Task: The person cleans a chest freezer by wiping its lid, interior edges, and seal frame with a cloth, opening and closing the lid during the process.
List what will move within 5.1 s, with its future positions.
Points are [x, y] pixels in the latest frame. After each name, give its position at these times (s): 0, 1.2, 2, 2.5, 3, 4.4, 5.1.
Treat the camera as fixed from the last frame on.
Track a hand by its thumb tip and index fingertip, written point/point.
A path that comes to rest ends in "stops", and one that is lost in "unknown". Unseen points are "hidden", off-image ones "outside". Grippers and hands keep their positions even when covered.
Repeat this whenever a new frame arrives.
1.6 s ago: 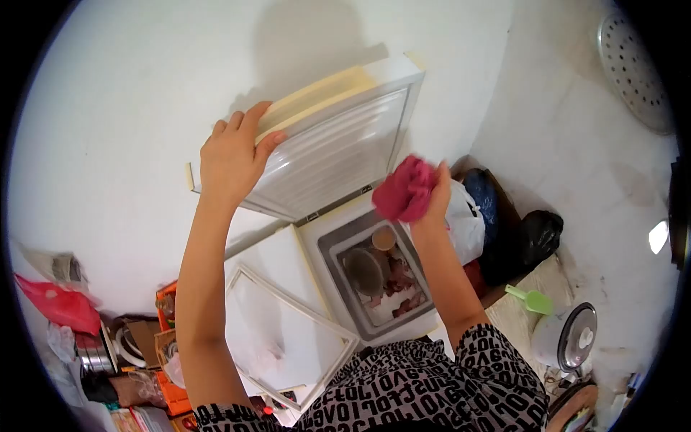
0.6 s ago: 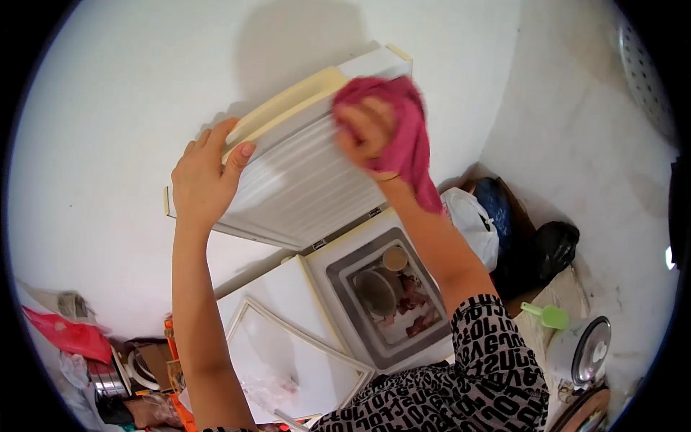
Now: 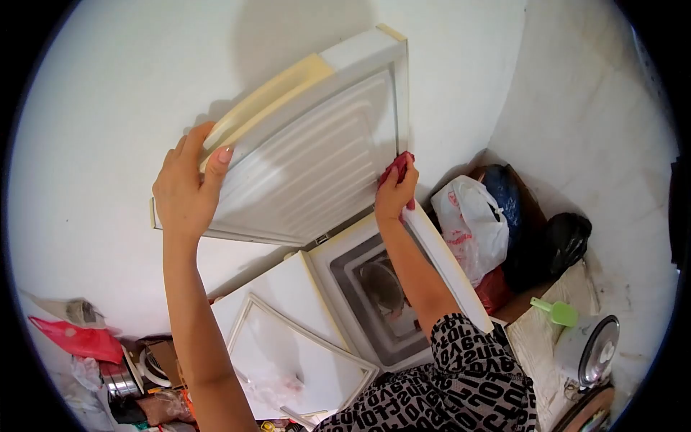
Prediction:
dark pink cloth: [397, 170] [403, 178] [405, 154] [402, 160] [402, 163] [375, 211] [371, 213]
white freezer lid with yellowed handle: [300, 154] [322, 141] [317, 141] [318, 142] [317, 143] [322, 147] [288, 169]
left hand: [230, 143]/[213, 127] [225, 141]/[204, 132] [228, 141]/[208, 139] [223, 139]/[202, 141] [223, 141]/[203, 145] [213, 140]/[202, 143] [208, 140]/[197, 142]
right hand: [395, 166]/[409, 153] [394, 182]/[402, 171] [403, 158]/[402, 143] [406, 145]/[409, 139] [403, 152]/[407, 145] [374, 210]/[379, 199] [369, 206]/[376, 196]

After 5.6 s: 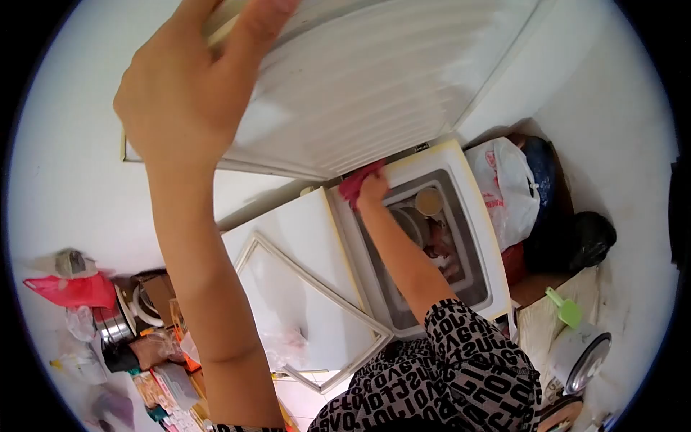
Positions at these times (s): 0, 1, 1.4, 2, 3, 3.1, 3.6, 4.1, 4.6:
dark pink cloth: [358, 181] [229, 176] [237, 211] [193, 174] outside [228, 61] outside [267, 91] [239, 109]
white freezer lid with yellowed handle: [351, 81] [332, 103] [308, 117] [311, 167] [233, 157] [242, 158] [259, 135] [258, 154] [249, 160]
left hand: outside/[238, 7] [252, 3]/[222, 10] [103, 190]/[91, 167] [119, 172]/[138, 144] [120, 128]/[138, 109] [124, 126]/[142, 108] [126, 122]/[146, 101] stops
right hand: [367, 167]/[370, 155] [217, 177]/[198, 174] [221, 177]/[209, 176] [204, 184]/[164, 190] [341, 25]/[290, 12] [232, 98]/[185, 100] outside [226, 101]/[202, 99] [227, 116]/[161, 101]

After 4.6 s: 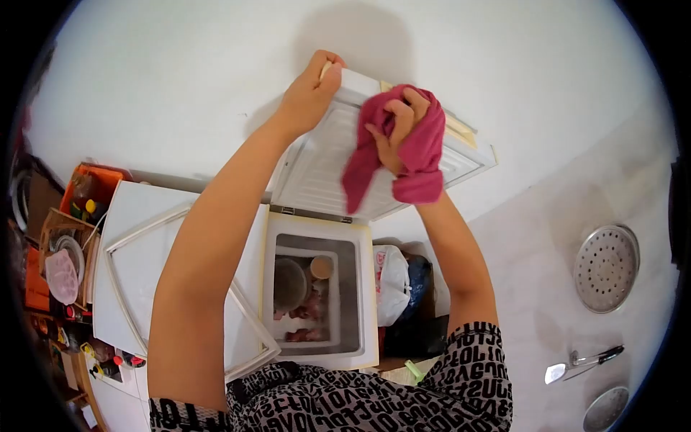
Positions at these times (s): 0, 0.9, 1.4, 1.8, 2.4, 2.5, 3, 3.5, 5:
dark pink cloth: [402, 140] [360, 131] [345, 130] [333, 146] [323, 175] [314, 185] [333, 166] [292, 219] [269, 208]
white freezer lid with yellowed handle: [369, 154] [358, 154] [353, 152] [367, 144] [377, 135] [380, 133] [384, 135] [388, 139] [388, 147]
right hand: [372, 129]/[390, 105] [334, 113]/[347, 73] [316, 107]/[338, 74] [312, 128]/[350, 112] [297, 156]/[309, 147] [290, 165]/[296, 159] [291, 146]/[301, 140] [276, 206]/[278, 199] [281, 197]/[283, 197]

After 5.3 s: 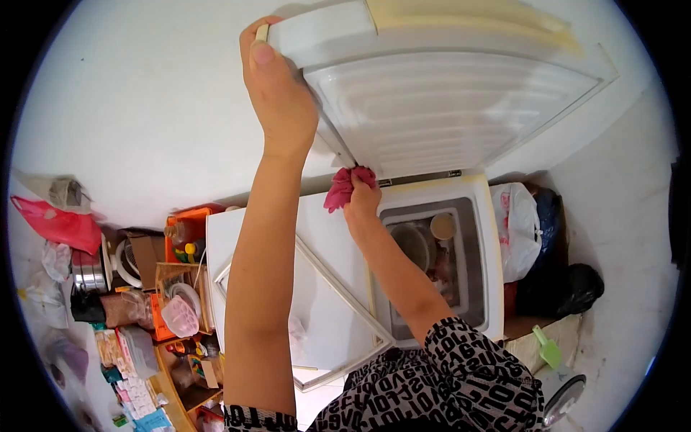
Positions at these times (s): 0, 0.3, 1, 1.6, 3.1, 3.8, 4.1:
dark pink cloth: [347, 186] [349, 187] [338, 175] [331, 180] [380, 194] [422, 200] [416, 199]
left hand: [254, 38]/[286, 23] [256, 40]/[287, 24] [260, 43]/[289, 21] [260, 36]/[287, 24] [239, 54]/[273, 28] [230, 63]/[261, 45] [229, 61]/[262, 55]
right hand: [353, 171]/[359, 171] [351, 175]/[358, 172] [348, 154]/[344, 151] [347, 152]/[345, 150] [392, 185]/[394, 181] [406, 177]/[418, 178] [401, 175]/[414, 177]

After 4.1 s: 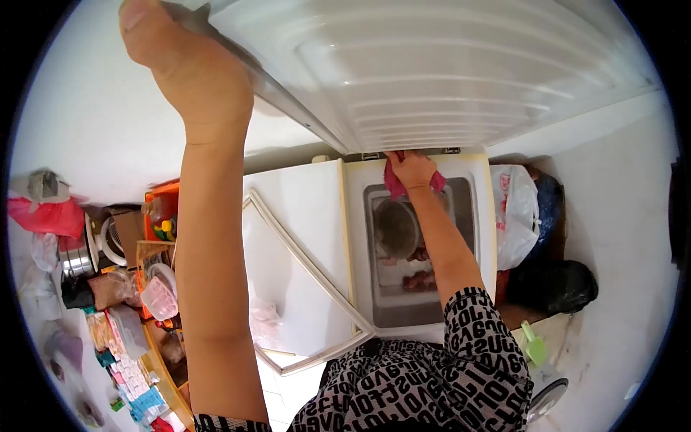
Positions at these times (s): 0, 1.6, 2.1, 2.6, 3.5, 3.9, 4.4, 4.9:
dark pink cloth: [407, 176] hidden hidden [484, 145] [391, 161] [359, 141] [362, 169] [361, 222]
white freezer lid with yellowed handle: [432, 56] hidden hidden [434, 119] [404, 71] [387, 86] [335, 136] [413, 113]

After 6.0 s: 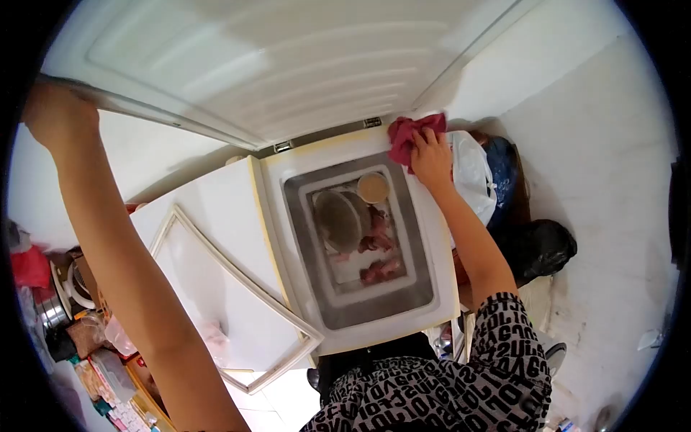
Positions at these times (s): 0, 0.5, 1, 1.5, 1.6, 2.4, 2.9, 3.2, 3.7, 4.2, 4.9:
dark pink cloth: [412, 135] [401, 136] [375, 132] [384, 127] [374, 130] [381, 137] [450, 78] [440, 85] [432, 95] [437, 78] [440, 75]
white freezer lid with yellowed handle: [270, 56] [285, 50] [295, 28] [308, 16] [307, 15] [304, 14] [316, 1] outside stops
right hand: [411, 148]/[413, 136] [404, 149]/[408, 136] [376, 131]/[374, 130] [390, 123]/[389, 118] [379, 127]/[379, 122] [401, 133]/[403, 126] [462, 67]/[473, 67] [458, 62]/[457, 62] [449, 67]/[451, 70] [457, 53]/[457, 55] [459, 52]/[459, 54]

